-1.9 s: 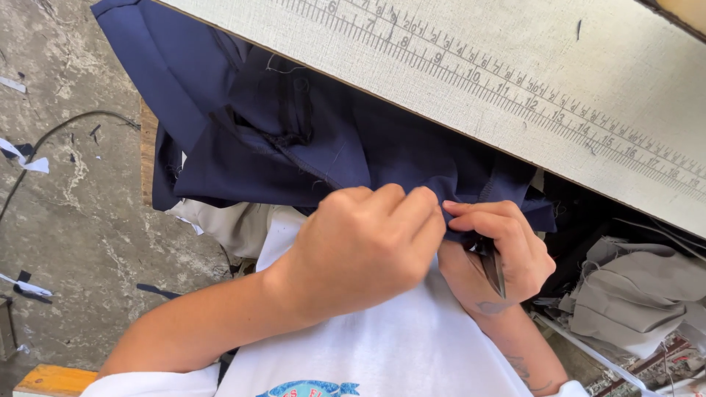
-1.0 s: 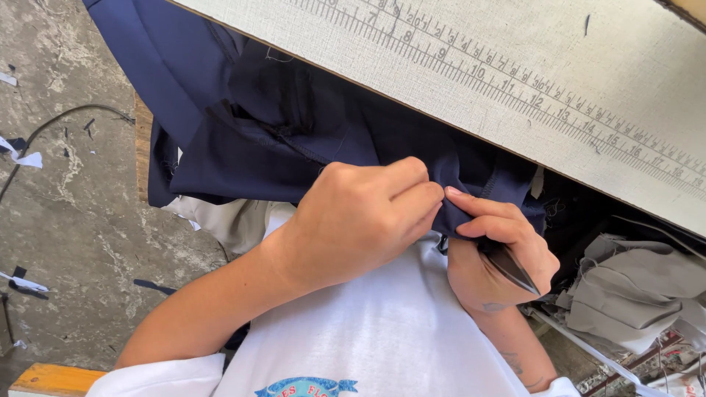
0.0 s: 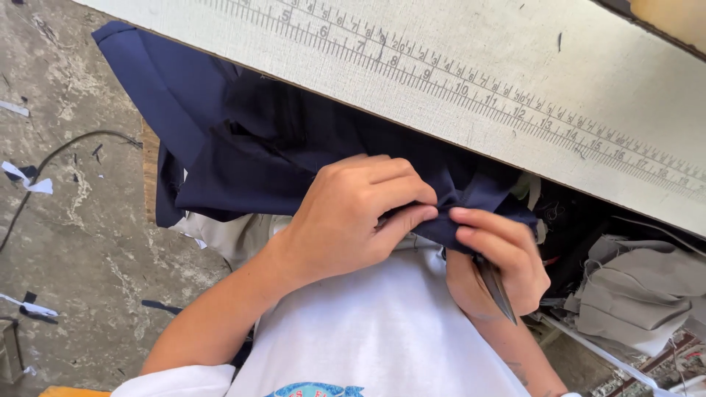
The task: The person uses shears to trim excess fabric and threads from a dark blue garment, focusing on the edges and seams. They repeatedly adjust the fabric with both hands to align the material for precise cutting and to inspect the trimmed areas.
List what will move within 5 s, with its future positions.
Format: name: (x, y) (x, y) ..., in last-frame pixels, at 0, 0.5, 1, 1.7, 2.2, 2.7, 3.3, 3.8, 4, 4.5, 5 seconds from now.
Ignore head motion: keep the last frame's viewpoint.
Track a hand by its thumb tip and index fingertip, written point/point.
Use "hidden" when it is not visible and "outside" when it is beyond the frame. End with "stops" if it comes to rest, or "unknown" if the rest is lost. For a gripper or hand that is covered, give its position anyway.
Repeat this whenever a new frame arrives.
dark blue garment: (309, 143) (314, 133) (328, 146) (329, 148) (323, 152) (317, 133) (324, 149) (337, 149) (341, 118) (331, 155) (288, 147)
metal shears with black handles: (489, 278) (470, 253) (474, 275) (476, 272) (489, 267) (488, 244) (523, 248) (516, 244) (530, 247) (523, 251) (528, 246)
left hand: (434, 202)/(428, 203) (433, 244)/(430, 223) (417, 234)/(415, 240) (419, 222)/(424, 223) (424, 214)/(415, 233) (408, 216)/(387, 219) (449, 200)/(417, 223) (469, 208)/(442, 245) (403, 170)/(400, 188) (450, 206)/(430, 243) (443, 217)/(426, 196)
right hand: (462, 226)/(461, 236) (441, 223)/(447, 213) (456, 232)/(453, 241) (443, 226)/(445, 230) (449, 221)/(444, 221) (440, 234)/(441, 234) (466, 236)/(479, 251) (460, 219)/(492, 246) (474, 216)/(463, 230) (468, 223)/(456, 228) (472, 219)/(457, 215)

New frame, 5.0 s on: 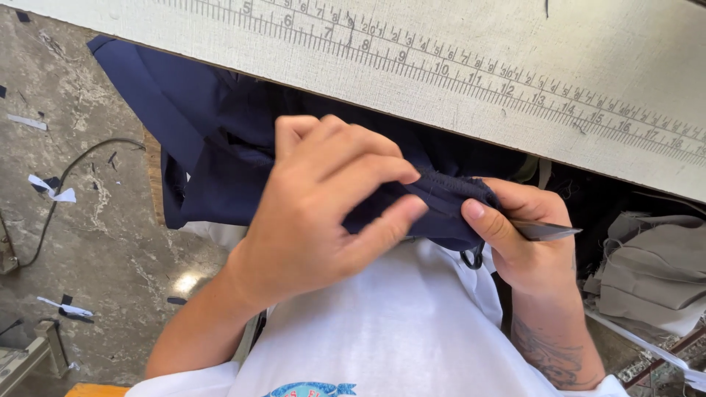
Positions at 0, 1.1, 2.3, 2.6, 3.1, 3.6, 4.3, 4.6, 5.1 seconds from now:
dark blue garment: (265, 143) (289, 145) (295, 150) (299, 151) (267, 142) (266, 143) (268, 146) (272, 145) (277, 143)
metal shears with black handles: (527, 230) (520, 214) (501, 244) (515, 223) (453, 187) (536, 286) (446, 271) (448, 270) (441, 270)
left hand: (426, 207)/(407, 186) (396, 193)/(414, 232) (425, 231)/(397, 231) (398, 233)/(402, 220) (389, 247)/(389, 244) (378, 240)/(382, 242) (383, 233)/(387, 244) (384, 239)/(388, 242) (393, 232)/(382, 246)
right hand: (467, 205)/(452, 202) (458, 194)/(452, 205) (434, 229)/(428, 229) (441, 204)/(450, 218) (402, 199)/(404, 198) (505, 288)/(474, 258) (428, 282)/(394, 288) (426, 279)/(405, 307) (443, 269)/(403, 286)

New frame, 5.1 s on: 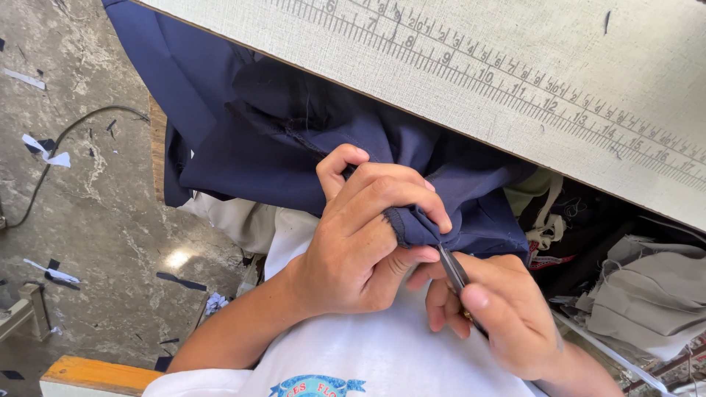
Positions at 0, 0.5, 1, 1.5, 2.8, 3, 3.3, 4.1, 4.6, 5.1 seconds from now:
dark blue garment: (309, 132) (312, 133) (312, 130) (290, 126) (292, 145) (256, 133) (352, 173) (344, 151) (351, 148) (327, 139)
metal shears with black handles: (460, 281) (455, 271) (492, 282) (532, 235) (517, 240) (528, 236) (589, 271) (526, 307) (519, 310) (501, 300)
left hand: (427, 241)/(406, 253) (430, 238)/(416, 245) (424, 237)/(405, 249) (397, 234)/(386, 245) (427, 196)/(408, 229) (391, 195)/(399, 217) (326, 141)/(330, 167) (419, 246)/(407, 261) (456, 216)/(446, 234) (428, 214)/(427, 223)
right hand: (465, 282)/(417, 293) (469, 274)/(443, 308) (508, 279)/(481, 307) (457, 212)/(455, 221) (458, 213)/(475, 255) (464, 209)/(467, 245) (507, 243)/(497, 255) (499, 244)/(503, 277) (485, 239)/(491, 270) (463, 233)/(473, 264)

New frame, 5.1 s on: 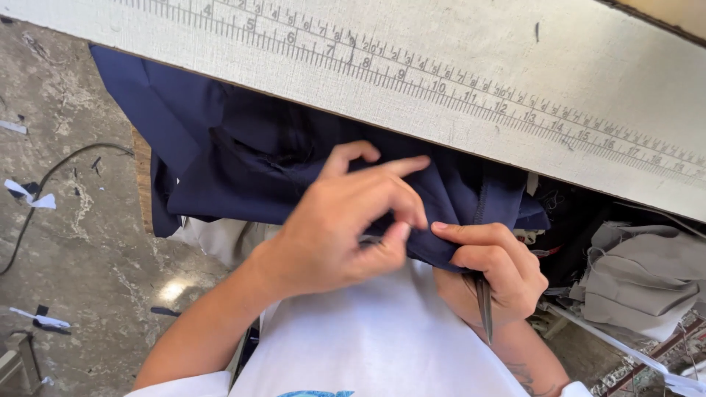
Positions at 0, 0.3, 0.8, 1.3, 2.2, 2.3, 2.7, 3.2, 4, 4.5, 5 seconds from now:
dark blue garment: (303, 160) (351, 180) (302, 162) (285, 137) (302, 163) (307, 161) (356, 142) (306, 164) (335, 185) (337, 165) (305, 155)
metal shears with black handles: (482, 296) (518, 307) (470, 257) (444, 256) (561, 242) (561, 249) (562, 257) (546, 241) (571, 233) (579, 221) (586, 215)
left hand: (403, 221)/(402, 228) (311, 156)/(314, 177) (356, 232)/(336, 249) (363, 251)/(349, 205) (410, 222)/(414, 242) (417, 222)/(421, 235) (374, 187)/(384, 204) (429, 215)/(435, 245) (330, 347)/(373, 283) (300, 246)/(380, 195) (428, 186)/(433, 197)
right hand: (442, 235)/(454, 264) (457, 243)/(480, 282) (437, 249)/(474, 262) (399, 236)/(413, 234) (491, 229)/(486, 249) (492, 231)/(483, 249) (489, 232)/(480, 216) (477, 219)/(486, 239) (503, 214)/(498, 213) (517, 204)/(510, 193) (525, 197)/(515, 183)

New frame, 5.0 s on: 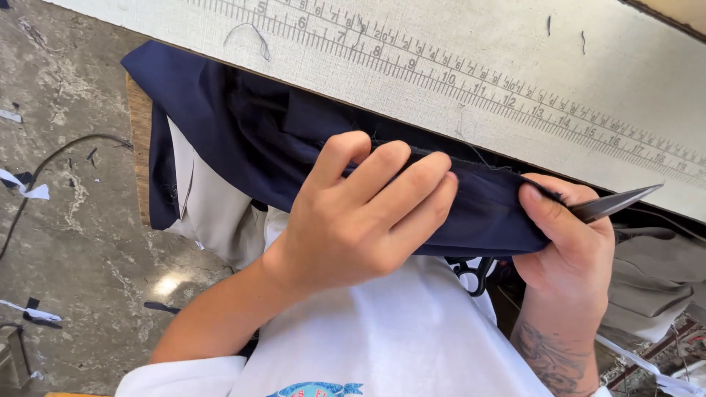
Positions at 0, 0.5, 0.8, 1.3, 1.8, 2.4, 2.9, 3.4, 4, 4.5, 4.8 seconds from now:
dark blue garment: (309, 143) (302, 146) (304, 149) (324, 151) (344, 161) (340, 159) (343, 163) (334, 161) (295, 169) stops
metal shears with black handles: (590, 211) (584, 207) (584, 204) (557, 197) (511, 268) (560, 254) (555, 217) (493, 284) (434, 248) (434, 244) (430, 250)
left hand: (437, 173)/(441, 186) (436, 158)/(440, 182) (426, 166)/(434, 198) (461, 200)/(453, 234) (426, 239)/(393, 253) (424, 234)/(371, 216) (400, 240)/(371, 251) (401, 225)/(374, 239) (374, 247)/(356, 256) (375, 245)/(352, 262) (379, 247)/(361, 262)
right hand: (529, 192)/(519, 178) (523, 188)/(506, 180) (522, 186)/(506, 184) (502, 196)/(497, 191) (425, 268)/(459, 250) (508, 219)/(496, 230) (544, 216)/(541, 167) (476, 282)/(444, 240) (416, 259)/(423, 295) (416, 252)/(426, 288) (432, 249)/(446, 282)

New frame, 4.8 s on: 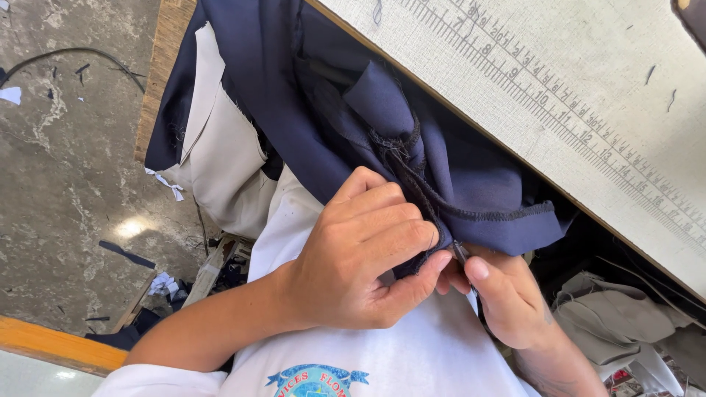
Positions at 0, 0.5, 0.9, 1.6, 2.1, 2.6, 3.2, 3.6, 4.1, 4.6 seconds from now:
dark blue garment: (381, 143) (372, 137) (363, 131) (440, 158) (432, 167) (412, 141) (399, 133) (392, 148) (448, 187) (393, 141)
metal shears with black handles: (463, 260) (565, 325) (505, 245) (684, 344) (558, 331) (531, 329) (517, 330) (518, 311) (539, 263) (538, 265)
left hand: (448, 247)/(421, 257) (420, 226)/(398, 230) (417, 227)/(401, 228) (497, 272)/(473, 271) (465, 228)/(437, 256) (521, 217)/(495, 251) (509, 256)/(500, 226) (493, 228)/(490, 238) (442, 169)/(456, 209) (504, 196)/(503, 228)
right hand: (471, 260)/(468, 295) (516, 302)/(502, 219) (434, 261)/(464, 196) (611, 376)/(577, 285) (517, 258)/(539, 276) (512, 264)/(512, 287) (488, 262)/(492, 281) (481, 253)/(494, 260) (484, 236)/(488, 239) (484, 230)/(494, 229)

